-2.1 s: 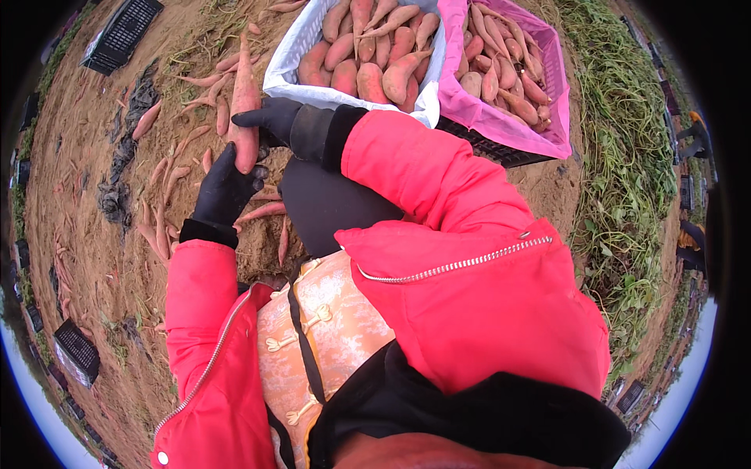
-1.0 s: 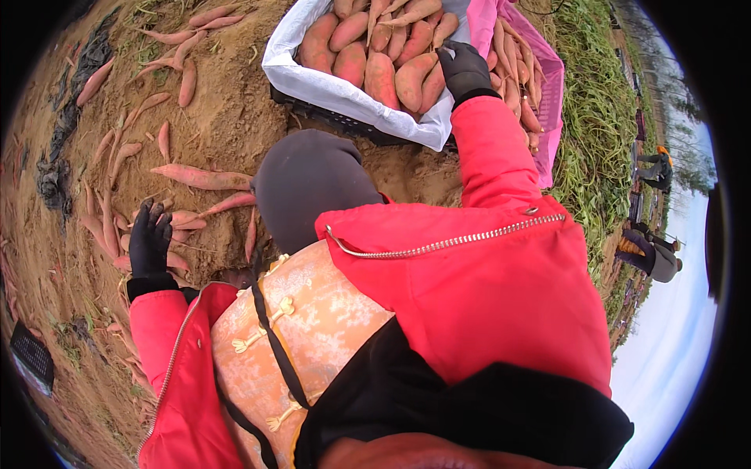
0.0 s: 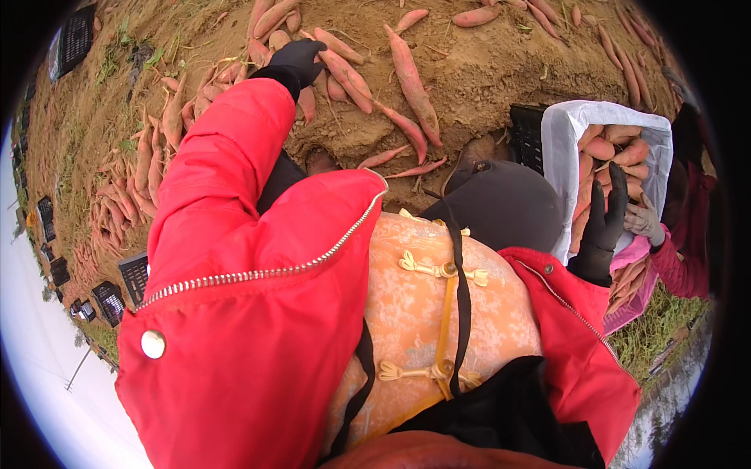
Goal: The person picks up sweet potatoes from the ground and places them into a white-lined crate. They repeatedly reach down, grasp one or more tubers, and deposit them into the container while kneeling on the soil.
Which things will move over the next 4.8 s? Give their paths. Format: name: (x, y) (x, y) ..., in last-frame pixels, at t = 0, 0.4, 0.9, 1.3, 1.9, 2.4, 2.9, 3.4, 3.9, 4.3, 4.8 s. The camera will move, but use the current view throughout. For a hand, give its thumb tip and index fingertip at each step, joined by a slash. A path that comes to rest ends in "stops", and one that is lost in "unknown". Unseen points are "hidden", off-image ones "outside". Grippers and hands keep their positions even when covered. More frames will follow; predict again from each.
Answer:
large thick sweet potato: (287, 49) (339, 48) (500, 94) (622, 143) (618, 143) hidden hidden hidden hidden hidden hidden
long pink sweet potato with a pointed tail: (262, 5) (262, 5) (262, 5) (262, 5) (262, 5) (262, 5) outside outside (369, 53) (410, 44) (380, 82)
long slender sweet potato: (276, 16) (276, 16) (276, 16) (276, 16) (276, 16) (276, 16) (296, 2) outside (433, 101) (483, 70) (627, 154)
left hand: (318, 60)/(321, 45) (323, 76)/(340, 64) (419, 46)/(457, 33) (480, 62)/(522, 43) (239, 79)/(234, 60) (244, 27)/(237, 26) (289, 21)/(269, 2) outside (369, 111)/(346, 35) (412, 102)/(387, 43) (390, 65)/(390, 63)
right hand: (597, 187)/(611, 168) (447, 169)/(448, 132) (482, 125)/(517, 81) (606, 140)/(611, 118) (594, 139)/(619, 140) (613, 117)/(622, 92) (457, 105)/(455, 83) (450, 95)/(448, 71) (577, 59)/(549, 52) (397, 73)/(407, 56) (648, 148)/(637, 128)

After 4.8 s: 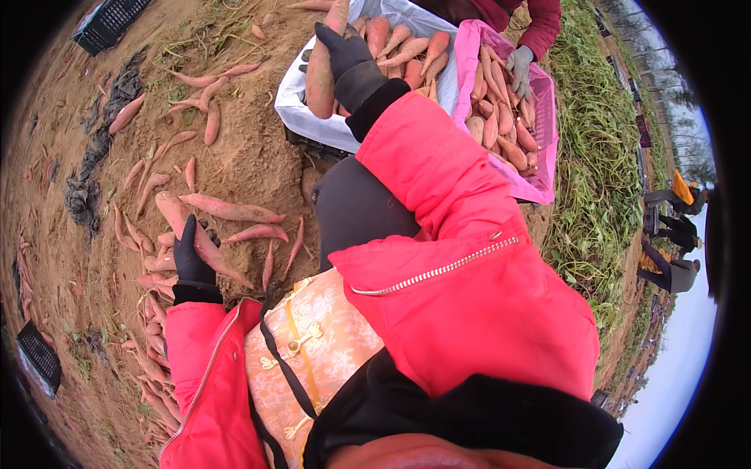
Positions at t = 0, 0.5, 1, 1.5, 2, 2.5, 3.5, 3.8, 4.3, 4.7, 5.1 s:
long pink sweet potato with a pointed tail: (194, 237) (188, 247) (193, 246) (194, 246) (217, 227) (247, 213) (224, 190) stops
long slender sweet potato: (325, 59) (371, 67) hidden hidden hidden hidden hidden hidden hidden hidden hidden
plump sweet potato with a thin root: (174, 265) (174, 265) (174, 265) (174, 265) (174, 265) (178, 261) (176, 223) (250, 99) (407, 124) hidden hidden
left hand: (191, 221)/(194, 218) (175, 233)/(185, 228) (182, 232)/(188, 231) (182, 231)/(192, 227) (205, 216)/(230, 212) (192, 246)/(186, 241) (200, 250)/(177, 221) (210, 234)/(188, 208) (214, 260)/(213, 257) (218, 280)/(216, 291) (213, 275)/(194, 282)
right hand: (323, 32)/(319, 35) (371, 56)/(384, 47) (339, 66)/(350, 46) (332, 58)/(359, 45) (233, 251)/(222, 203) (239, 231)/(242, 228) (171, 230)/(173, 226) (241, 93)/(244, 76) (395, 73)/(414, 60) (404, 70)/(417, 61) (363, 61)/(367, 49)

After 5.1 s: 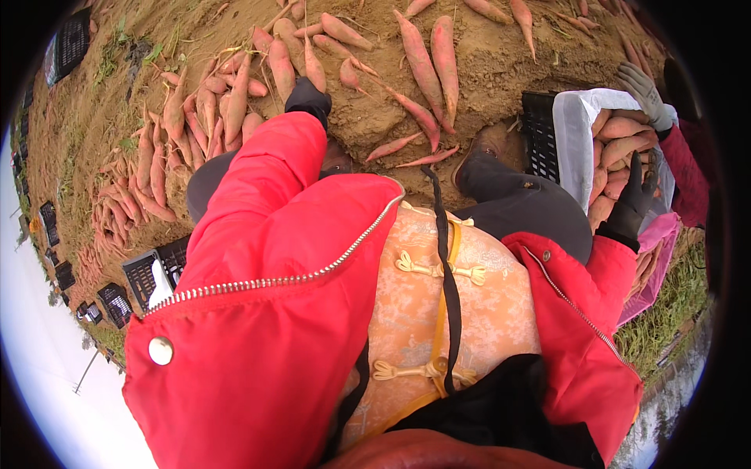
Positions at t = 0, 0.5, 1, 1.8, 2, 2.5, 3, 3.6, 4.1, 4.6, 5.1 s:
sweet potato with a very long root: (315, 70) (480, 114) (512, 97) (491, 97) (493, 114) (491, 151) (554, 149) (610, 285) hidden hidden hidden
small narrow sweet potato: (332, 47) (332, 47) (335, 48) (460, 95) (475, 111) (469, 173) (541, 171) (615, 296) hidden hidden hidden
small teardrop sweet potato: (522, 16) (522, 16) (522, 16) (522, 16) (522, 16) (522, 16) (522, 16) (522, 16) (522, 16) (527, 10) (678, 179)
smooth reddish sweet potato: (282, 68) (282, 68) (282, 68) (282, 68) (282, 68) (282, 68) (282, 68) (282, 68) (280, 56) (287, 45) (289, 53)
left hand: (332, 95)/(306, 82) (463, 134)/(459, 130) (339, 51)/(342, 42) (457, 79)/(480, 87) (461, 91)/(484, 108) (387, 44)/(397, 50) (537, 151)/(556, 151) (342, 78)/(327, 55) (274, 40)/(259, 32) (275, 37)/(260, 28) (320, 6)/outside
right hand: (635, 159)/(641, 153) (464, 144)/(454, 111) (511, 108)/(495, 98) (441, 124)/(471, 65) (458, 158)/(496, 84) (463, 190)/(481, 124) (508, 190)/(553, 121) (610, 278)/(622, 291) (572, 58)/(584, 38) (529, 22)/(525, 36) (653, 188)/(640, 178)

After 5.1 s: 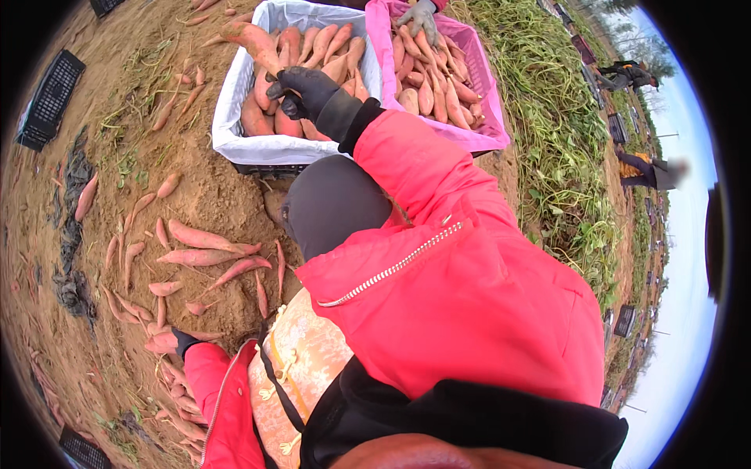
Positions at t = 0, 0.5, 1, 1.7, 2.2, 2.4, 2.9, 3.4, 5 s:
small teardrop sweet potato: (258, 46) (470, 64) (472, 70) (475, 80) (475, 80) (475, 80) hidden hidden hidden
smooth reddish sweet potato: (167, 342) (169, 321) (187, 277) (191, 257) (190, 250) (176, 201) (270, 83) (237, 115) hidden
left hand: (142, 308)/(136, 307) (153, 291)/(156, 284) (152, 281)/(164, 253) (167, 231)/(180, 214) (153, 237)/(169, 219) (125, 240)/(138, 227) (177, 313)/(186, 303) (197, 309)/(202, 305) (175, 323)/(165, 342)
right hand: (281, 72)/(275, 89) (456, 72)/(461, 67) (201, 242)/(186, 219) (210, 274)/(183, 247) (209, 269)/(188, 254) (198, 236)/(166, 196) (290, 76)/(263, 72) (236, 107)/(220, 96) (238, 296)/(218, 293)

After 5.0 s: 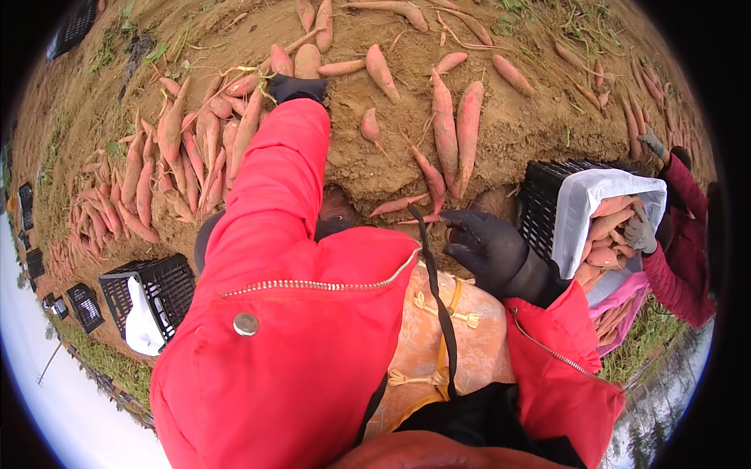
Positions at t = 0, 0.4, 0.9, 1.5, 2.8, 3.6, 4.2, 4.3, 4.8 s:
large dirt-tipped sweet potato: (307, 64) (370, 80) (484, 209) (607, 193) (501, 180) (587, 86) (520, 105) stops
plump pink pointed sweet potato: (282, 63) (324, 100) (408, 188) (398, 129) (423, 152) (369, 124) (394, 139) (409, 143) (627, 214)
left hand: (320, 82)/(285, 70) (355, 84)/(368, 76) (405, 139)/(413, 150) (405, 132)/(413, 116) (443, 167)/(450, 142) (372, 131)/(385, 125) (389, 149)/(400, 145) (405, 146)/(416, 145) (406, 133)/(419, 133)
right hand: (459, 247)/(452, 213) (491, 180)/(501, 142) (499, 183)/(506, 154) (578, 209)/(616, 196) (517, 195)/(538, 169) (542, 74)/(576, 71) (516, 114)/(542, 116) (502, 132)/(524, 121) (591, 219)/(620, 207)

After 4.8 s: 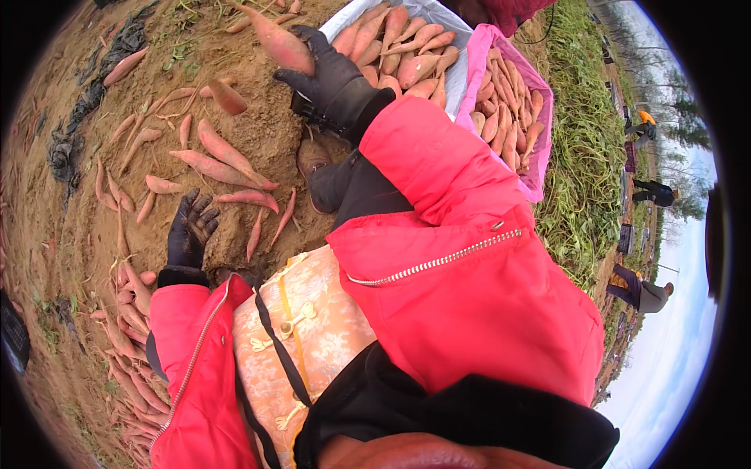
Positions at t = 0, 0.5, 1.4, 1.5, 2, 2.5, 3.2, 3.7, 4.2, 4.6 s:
plump pink pointed sweet potato: (279, 42) (382, 44) hidden hidden hidden hidden hidden hidden hidden hidden
short tapered sweet potato: (162, 184) (162, 184) (145, 189) (152, 187) (230, 121) (423, 78) hidden hidden hidden hidden
long brownish-pink sweet potato: (139, 293) (139, 293) hidden hidden hidden hidden (142, 295) (140, 279) (81, 195) (376, 47)
left hand: (181, 202)/(197, 190) (192, 215)/(198, 212) (136, 188)/(147, 177) (144, 190)/(156, 173) (163, 169)/(213, 130) (74, 227)/(89, 199) (137, 311)/(136, 311) (151, 290)/(138, 289) (91, 230)/(99, 209) (179, 165)/(171, 132)
right hand: (287, 80)/(297, 43) (365, 61)/(386, 43) (297, 97)/(294, 72) (289, 97)/(287, 72) (221, 125)/(222, 113) (443, 71)/(423, 66) (457, 48)/(448, 35) (241, 169)/(228, 160) (201, 199)/(189, 147) (382, 38)/(402, 18)

